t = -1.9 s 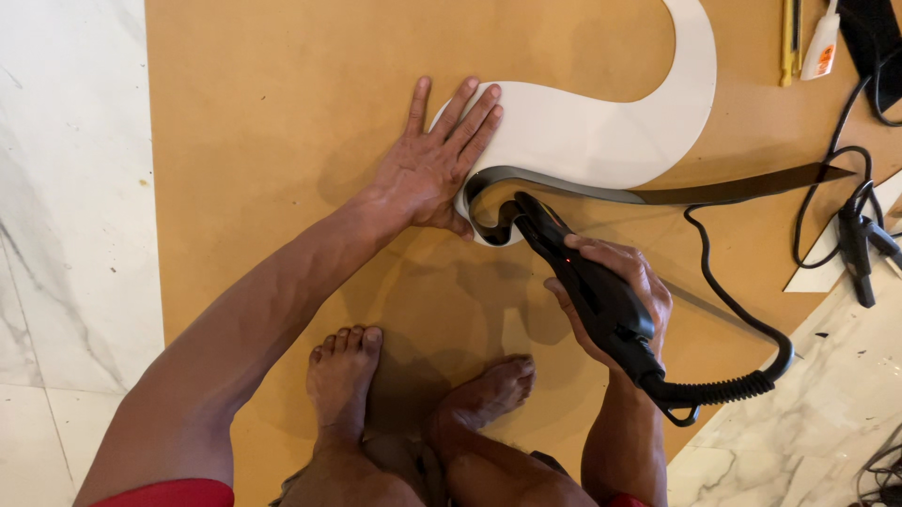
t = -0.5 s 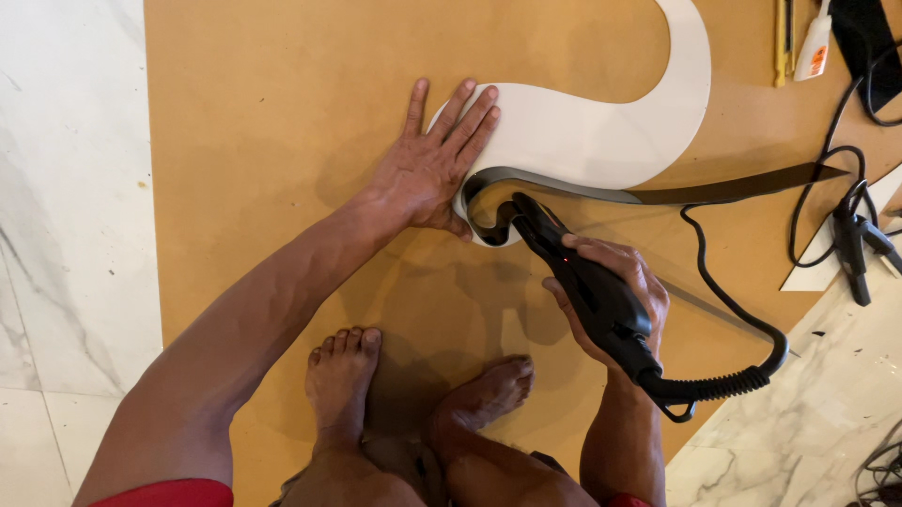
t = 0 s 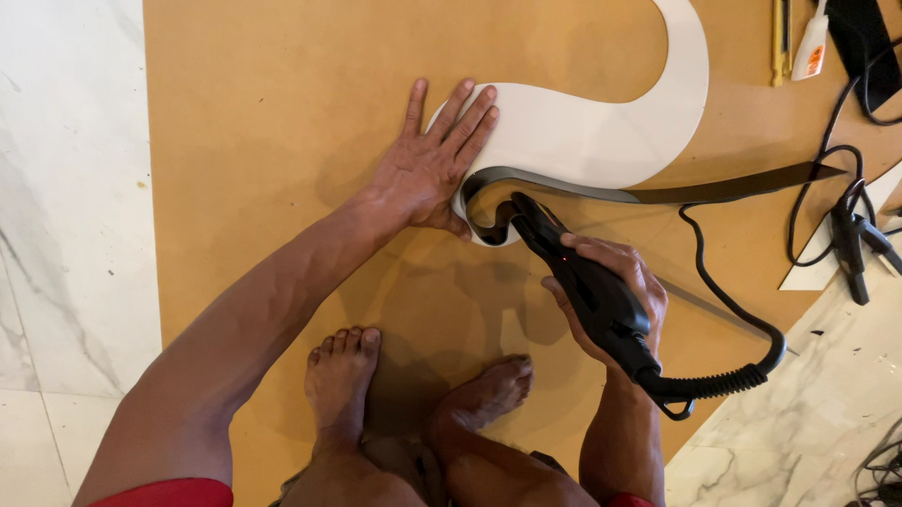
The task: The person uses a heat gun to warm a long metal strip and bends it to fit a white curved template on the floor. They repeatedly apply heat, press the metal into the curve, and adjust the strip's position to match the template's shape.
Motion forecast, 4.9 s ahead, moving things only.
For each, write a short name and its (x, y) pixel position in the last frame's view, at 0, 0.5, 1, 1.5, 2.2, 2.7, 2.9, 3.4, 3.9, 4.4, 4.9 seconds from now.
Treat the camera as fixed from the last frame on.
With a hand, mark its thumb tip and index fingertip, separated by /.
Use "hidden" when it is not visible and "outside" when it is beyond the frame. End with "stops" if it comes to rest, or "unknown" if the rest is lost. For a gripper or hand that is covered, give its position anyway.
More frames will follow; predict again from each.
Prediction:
left hand: (472, 245)/(498, 110) (472, 245)/(498, 110) (474, 244)/(497, 111) (462, 258)/(489, 127) (512, 256)/(493, 196) (514, 253)/(496, 194) (510, 251)/(493, 196) (507, 259)/(490, 200) (511, 281)/(495, 209) (510, 261)/(448, 177) (500, 242)/(458, 176)

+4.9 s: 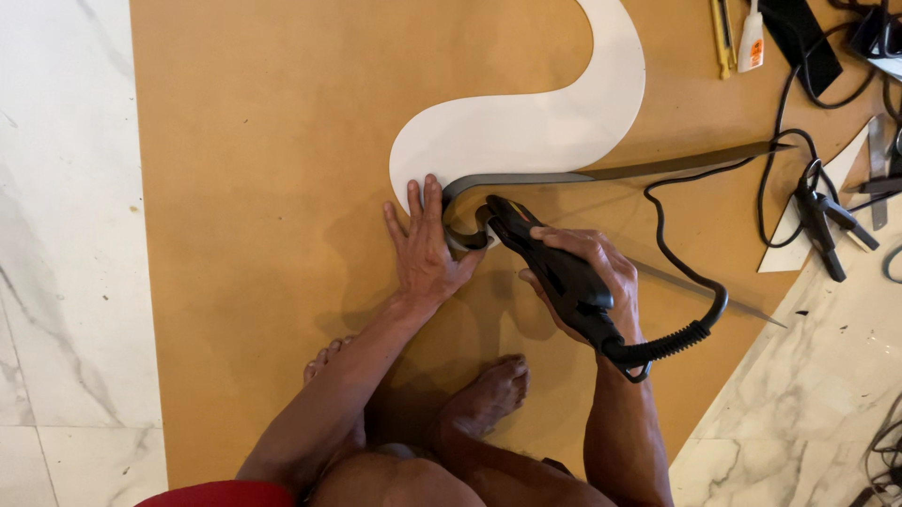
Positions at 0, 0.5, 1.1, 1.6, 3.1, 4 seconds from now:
left hand: (481, 243)/(434, 181) (484, 238)/(444, 196) (483, 235)/(447, 195) (482, 239)/(446, 193) (498, 240)/(501, 197) (496, 244)/(510, 205)

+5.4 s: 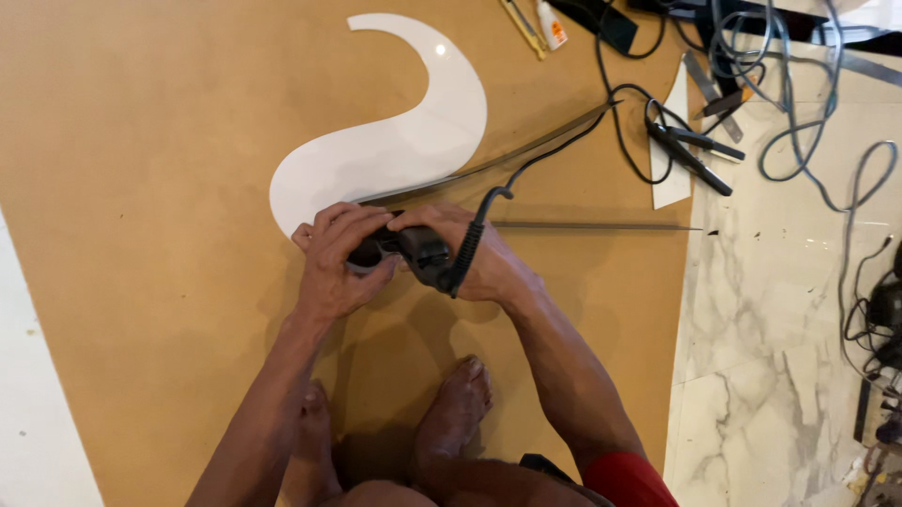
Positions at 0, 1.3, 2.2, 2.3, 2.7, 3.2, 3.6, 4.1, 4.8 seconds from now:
left hand: (396, 258)/(391, 215) (398, 255)/(394, 222) (398, 251)/(396, 217) (397, 250)/(394, 217) (395, 249)/(391, 216) (387, 251)/(323, 193) (398, 269)/(300, 203) (399, 257)/(313, 201) (389, 251)/(328, 205)
right hand: (398, 269)/(393, 227) (410, 272)/(403, 227) (404, 265)/(402, 226) (405, 262)/(401, 226) (406, 269)/(401, 226) (403, 266)/(393, 223) (402, 264)/(390, 225) (398, 266)/(390, 227) (388, 254)/(384, 224)

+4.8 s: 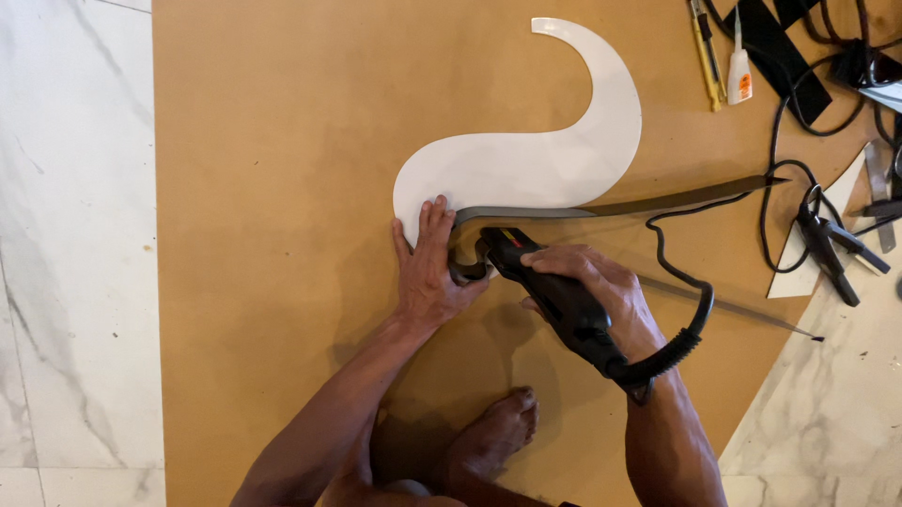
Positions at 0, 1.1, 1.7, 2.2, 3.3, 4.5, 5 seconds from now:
left hand: (488, 268)/(449, 209) (493, 261)/(501, 230) (492, 251)/(500, 235) (489, 252)/(500, 236) (489, 273)/(438, 216) (485, 273)/(444, 220) (482, 272)/(436, 219)

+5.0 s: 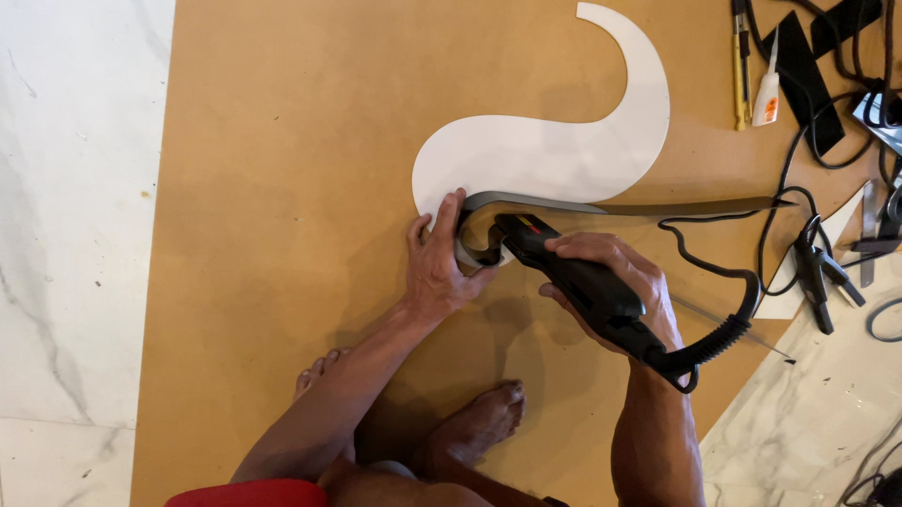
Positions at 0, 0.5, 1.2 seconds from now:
black corded heating iron: (586, 289) (581, 291) (568, 298)
right hand: (544, 285)/(557, 254) (538, 289)/(553, 258) (526, 292)/(543, 265)

